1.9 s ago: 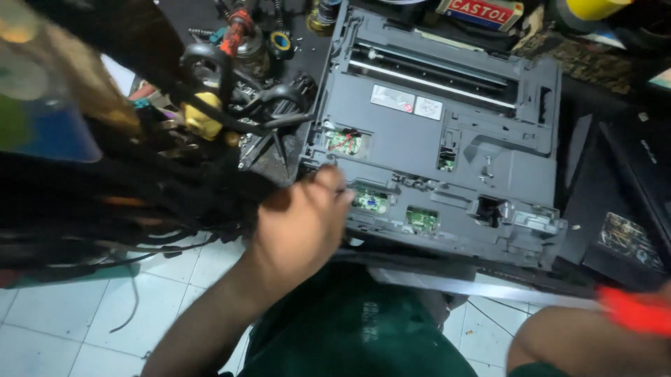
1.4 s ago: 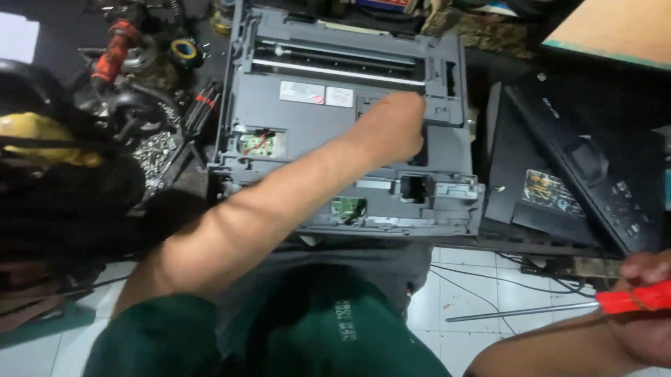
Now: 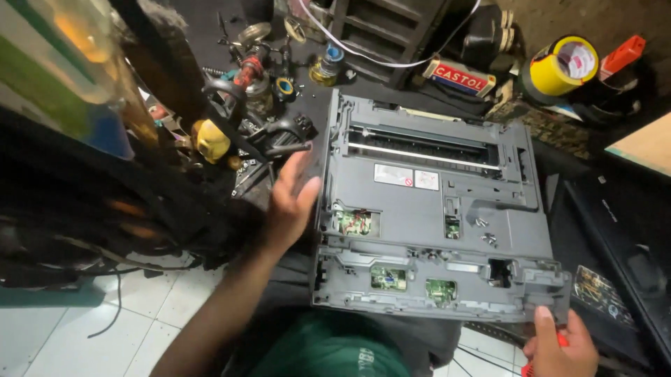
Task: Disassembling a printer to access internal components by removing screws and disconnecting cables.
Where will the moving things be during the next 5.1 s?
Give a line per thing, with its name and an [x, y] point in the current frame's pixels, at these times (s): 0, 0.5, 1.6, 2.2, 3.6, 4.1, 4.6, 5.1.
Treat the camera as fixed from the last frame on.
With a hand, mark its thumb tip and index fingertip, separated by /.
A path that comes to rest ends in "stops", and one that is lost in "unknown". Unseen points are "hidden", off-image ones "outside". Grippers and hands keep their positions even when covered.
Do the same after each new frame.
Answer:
gray printer body: [435, 204] [438, 211] [423, 237] [425, 228] [428, 214] [426, 231] [424, 225] [428, 200]
red-handled screwdriver: [550, 351] [501, 368] [557, 294] outside outside outside [493, 346] [504, 320]
left hand: [317, 183]/[310, 151] [344, 120]/[342, 89] [301, 224]/[271, 185] [310, 242]/[285, 200] [385, 89]/[379, 72] [367, 114]/[374, 97] [302, 154]/[290, 150] [297, 177]/[284, 155]
right hand: [543, 310]/[540, 313] [518, 318]/[523, 312] [574, 241]/[564, 242] [534, 330]/[535, 297] [499, 374]/[518, 349] [477, 365]/[485, 366] [555, 305]/[521, 293] [516, 259]/[524, 246]

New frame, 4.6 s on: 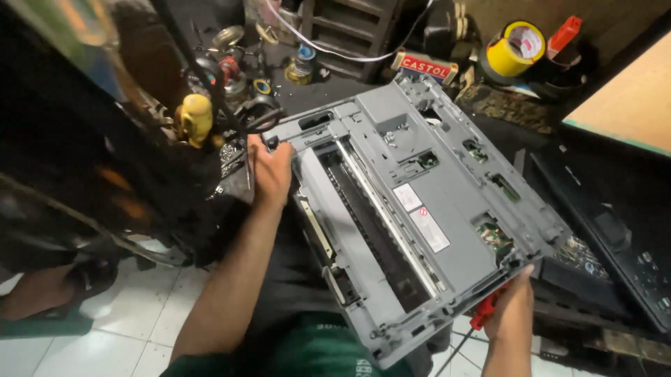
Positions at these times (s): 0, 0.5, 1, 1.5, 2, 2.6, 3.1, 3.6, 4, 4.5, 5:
gray printer body: [407, 204] [407, 179] [395, 168] [381, 175] [395, 177] [403, 186] [393, 181] [387, 182] [384, 177] [379, 188] [384, 189]
red-handled screwdriver: [482, 314] [487, 284] [500, 252] [525, 328] [481, 341] [496, 315] [495, 314] [495, 313] hidden hidden hidden
wooden paintbrush with red tip: hidden hidden hidden hidden hidden hidden hidden hidden [499, 183] [498, 186] [507, 261]
left hand: [285, 149]/[273, 147] [283, 171]/[268, 149] [280, 218]/[255, 189] [278, 222]/[255, 186] [280, 210]/[260, 184] [387, 148]/[353, 105] [513, 137]/[474, 122] [512, 141]/[485, 115] [501, 125]/[465, 109] [491, 130]/[459, 122] [485, 111]/[469, 105]
right hand: [533, 267]/[503, 262] [492, 225]/[499, 214] [497, 206]/[500, 184] [482, 334]/[519, 308] [445, 325]/[497, 287] [512, 270]/[492, 254] [499, 233]/[492, 226] [492, 235]/[480, 226] [488, 225]/[500, 196] [502, 203]/[501, 190] [495, 306]/[486, 294]

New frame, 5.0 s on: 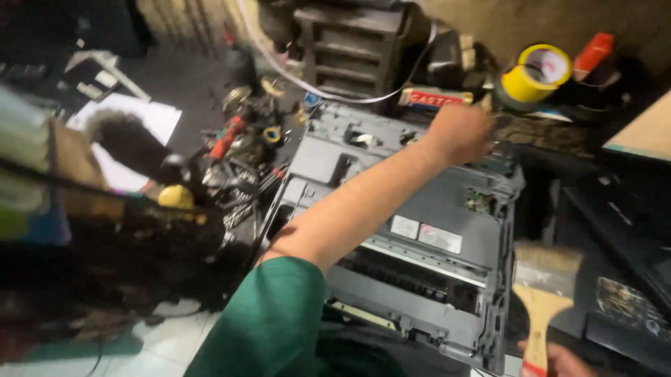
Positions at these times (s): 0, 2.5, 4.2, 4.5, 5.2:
gray printer body: [393, 225] [388, 218] [400, 195] stops
red-handled screwdriver: hidden hidden outside outside [633, 345]
wooden paintbrush with red tip: [543, 304] [282, 167] [268, 171] stops
left hand: [497, 141]/[479, 133] [283, 186]/[281, 160] [286, 240]/[294, 216] [276, 243]/[289, 222] [280, 246]/[292, 226]
right hand: [531, 356]/[521, 341] [479, 361]/[505, 310] [588, 370]/[592, 371] outside outside

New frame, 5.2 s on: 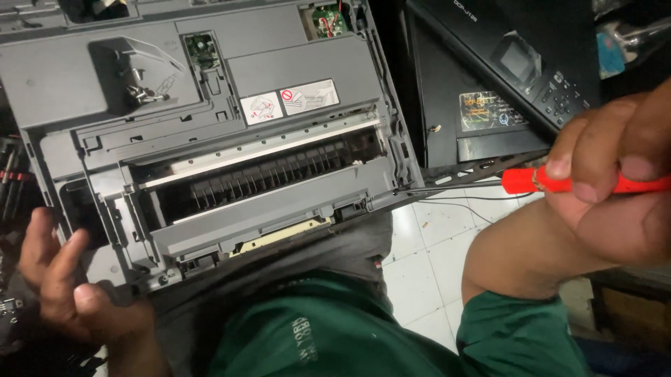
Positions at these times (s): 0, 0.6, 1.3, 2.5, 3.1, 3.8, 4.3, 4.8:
red-handled screwdriver: [529, 181] [522, 181] [499, 211] [550, 163] [553, 172] [610, 198] [518, 220] [354, 259]
left hand: [79, 290]/[90, 237] [80, 282]/[87, 236] [445, 217]/[459, 156] [452, 186]/[476, 160] [443, 186]/[447, 175] [413, 215]/[408, 186] [131, 65]/[118, 51] [6, 324]/[11, 268]
right hand: outside/[638, 176] [670, 165]/[606, 165] [642, 239]/[561, 210] outside/[651, 85] outside/[649, 21] outside unknown

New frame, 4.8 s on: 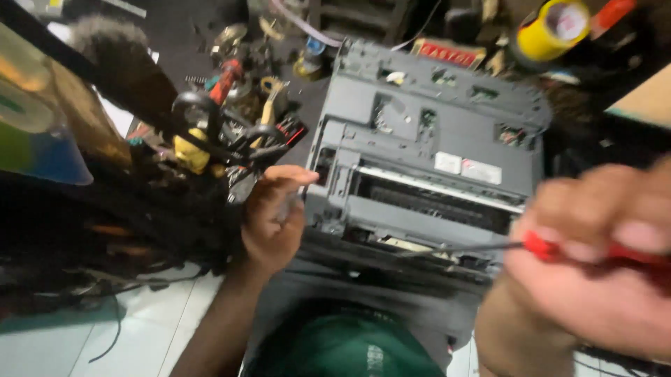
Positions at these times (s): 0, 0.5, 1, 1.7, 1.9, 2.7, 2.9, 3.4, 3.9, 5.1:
red-handled screwdriver: [540, 246] [368, 175] [337, 167] [346, 167] [341, 185] [324, 179] [344, 182] [357, 178] [380, 188] [494, 239]
left hand: [301, 199]/[317, 176] [337, 237]/[313, 188] [322, 222]/[328, 190] [354, 215]/[355, 202] [354, 223]/[338, 207] [349, 220]/[340, 207] [359, 227]/[349, 203] [365, 238]/[322, 198] [379, 241]/[344, 209] [337, 234]/[336, 218]
right hand: [524, 266]/[623, 245] [421, 169]/[404, 131] [374, 148]/[346, 158] [345, 189]/[368, 143] [373, 168]/[313, 179] [352, 208]/[327, 94] [351, 192]/[352, 146] [336, 195]/[351, 154] [396, 209]/[405, 153] [583, 226]/[522, 231]

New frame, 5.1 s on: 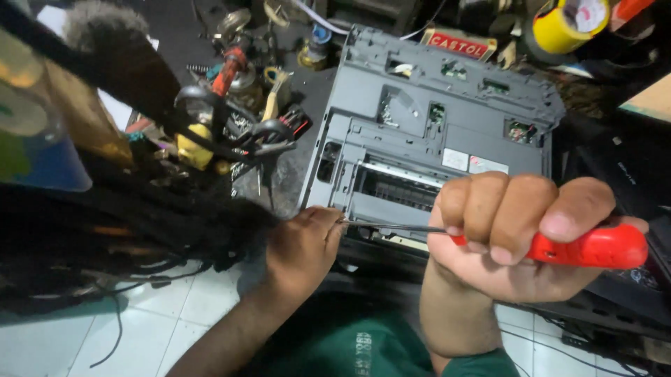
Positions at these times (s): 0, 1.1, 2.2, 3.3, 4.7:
red-handled screwdriver: [514, 242] [620, 329] [464, 297] [543, 273] [349, 215]
printer rear paper-guide flap: hidden hidden [412, 249] [401, 258] [378, 252]
left hand: [341, 228]/[341, 212] [405, 274]/[410, 273] [418, 245]/[415, 267] [349, 262]/[338, 237] [346, 239]/[335, 259]
right hand: [610, 232]/[546, 235] outside [441, 293]/[440, 273] [608, 257]/[586, 268] [362, 222]/[349, 209]

